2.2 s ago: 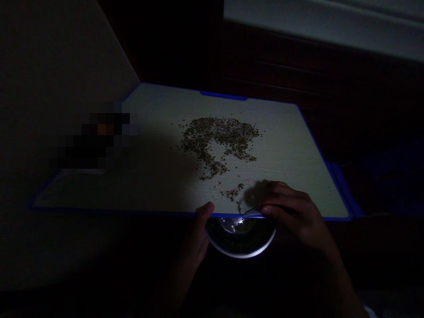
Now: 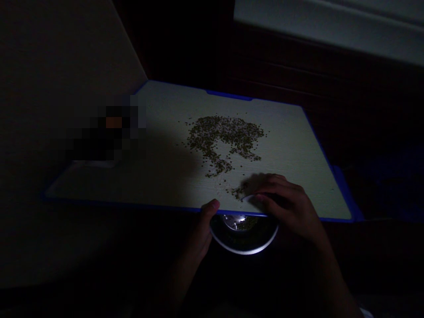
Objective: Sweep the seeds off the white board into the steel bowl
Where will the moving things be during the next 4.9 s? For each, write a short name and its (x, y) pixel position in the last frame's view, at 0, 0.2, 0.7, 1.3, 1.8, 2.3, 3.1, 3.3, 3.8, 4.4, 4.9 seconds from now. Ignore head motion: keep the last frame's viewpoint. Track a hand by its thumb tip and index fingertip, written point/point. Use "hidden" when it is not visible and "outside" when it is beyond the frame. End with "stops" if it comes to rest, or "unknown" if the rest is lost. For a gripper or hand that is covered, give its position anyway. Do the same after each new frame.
small metal spoon: (252, 196) (253, 198) (253, 205) (256, 192) (266, 205) (255, 194) (271, 164) (281, 157) (265, 164) (257, 176) (258, 176)
right hand: (257, 199)/(251, 198) (258, 201)/(253, 200) (259, 205)/(256, 205) (262, 196)/(260, 196) (276, 213)/(273, 209) (262, 203)/(256, 200) (281, 167)/(277, 167) (291, 164)/(289, 164) (273, 166)/(267, 166) (268, 177)/(262, 178) (268, 178)/(262, 178)

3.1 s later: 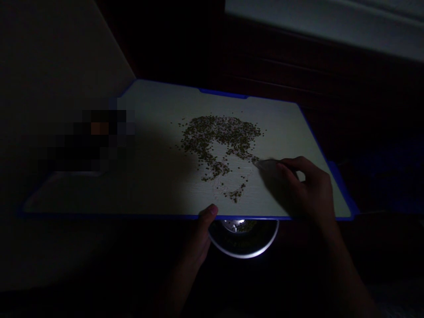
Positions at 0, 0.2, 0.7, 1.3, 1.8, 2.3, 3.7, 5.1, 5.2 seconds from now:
small metal spoon: (270, 164) (280, 158) (264, 165) (256, 178) (257, 178) (259, 183) (254, 205) (249, 197) (249, 199)
left hand: (215, 203)/(220, 204) (215, 203)/(220, 202) (216, 203)/(221, 202) (215, 203)/(218, 196) (215, 203)/(222, 202) (215, 202)/(219, 201) (215, 202)/(219, 200) (215, 202)/(219, 194) (215, 202)/(220, 194)
right hand: (280, 167)/(276, 167) (291, 164)/(288, 164) (272, 167)/(266, 167) (268, 178)/(261, 180) (267, 180)/(262, 180) (271, 181)/(264, 184) (263, 205)/(261, 208) (257, 202)/(249, 199) (257, 204)/(250, 202)

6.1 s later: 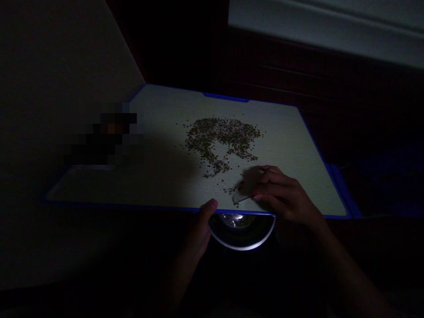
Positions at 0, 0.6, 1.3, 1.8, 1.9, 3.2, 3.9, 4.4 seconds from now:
small metal spoon: (245, 198) (247, 203) (245, 196) (246, 203) (247, 203) (254, 177) (253, 180) (257, 183)
right hand: (257, 199)/(250, 200) (257, 203)/(250, 205) (258, 200)/(250, 200) (259, 200)/(252, 204) (259, 201)/(253, 205) (264, 183)/(258, 181) (263, 181)/(258, 182) (266, 183)/(262, 184)

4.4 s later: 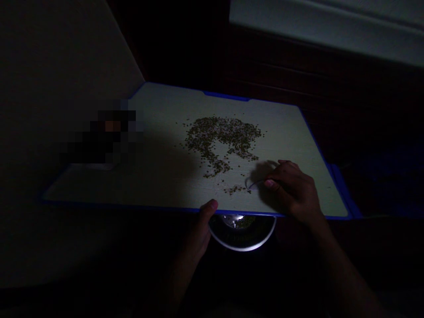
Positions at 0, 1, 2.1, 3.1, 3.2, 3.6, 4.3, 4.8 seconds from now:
small metal spoon: (258, 183) (256, 195) (258, 186) (257, 187) (256, 187) (257, 181) (253, 187) (251, 196)
right hand: (266, 183)/(263, 185) (265, 195)/(262, 198) (270, 188)/(266, 190) (265, 194)/(258, 195) (265, 193)/(258, 195) (267, 187)/(261, 187) (264, 192)/(257, 193) (262, 199)/(254, 200)

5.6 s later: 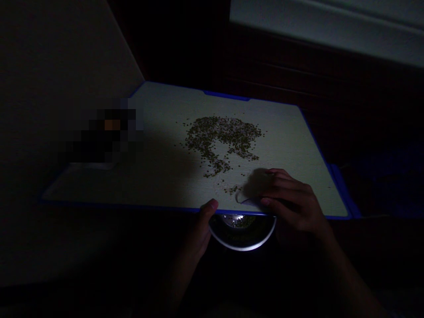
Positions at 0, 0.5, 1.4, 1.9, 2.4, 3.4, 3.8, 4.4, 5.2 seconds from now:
small metal spoon: (250, 199) (252, 185) (250, 184) (252, 188) (254, 191) (255, 188) (258, 188) (256, 200) (256, 195)
right hand: (263, 203)/(255, 201) (262, 191)/(254, 191) (261, 190)/(252, 189) (263, 191)/(256, 192) (268, 191)/(259, 193) (266, 187)/(260, 189) (268, 188)/(262, 190) (266, 199)/(266, 206) (266, 195)/(258, 197)

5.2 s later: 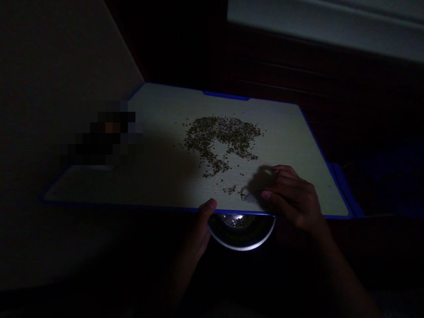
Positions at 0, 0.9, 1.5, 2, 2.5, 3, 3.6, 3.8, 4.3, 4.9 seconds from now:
small metal spoon: (254, 194) (258, 178) (257, 178) (254, 182) (252, 190) (251, 190) (252, 194) (252, 195) (252, 199) (251, 203)
left hand: (214, 198)/(215, 190) (214, 198)/(217, 190) (213, 198)/(219, 193) (213, 198)/(219, 194) (214, 197)/(220, 194) (214, 197)/(219, 193) (214, 198)/(217, 191) (213, 198)/(217, 191) (214, 198)/(221, 196) (214, 198)/(221, 198)
right hand: (265, 195)/(257, 197) (270, 182)/(266, 186) (267, 184)/(261, 184) (264, 186)/(258, 187) (265, 190)/(257, 192) (266, 192)/(257, 194) (264, 193)/(257, 197) (263, 195)/(257, 198) (262, 199)/(256, 202) (262, 202)/(254, 205)

